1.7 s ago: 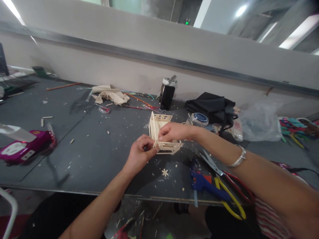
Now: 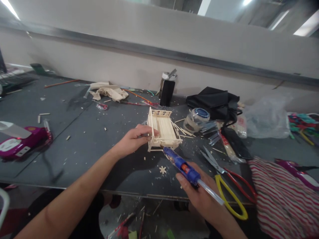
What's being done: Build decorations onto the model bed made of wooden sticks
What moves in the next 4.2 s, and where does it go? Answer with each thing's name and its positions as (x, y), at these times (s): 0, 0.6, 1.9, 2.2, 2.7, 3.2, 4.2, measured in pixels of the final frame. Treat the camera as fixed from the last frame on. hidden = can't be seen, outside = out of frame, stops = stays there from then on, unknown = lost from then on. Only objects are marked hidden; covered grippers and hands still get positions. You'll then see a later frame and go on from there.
blue hot glue gun: (185, 169) (183, 168) (179, 166) stops

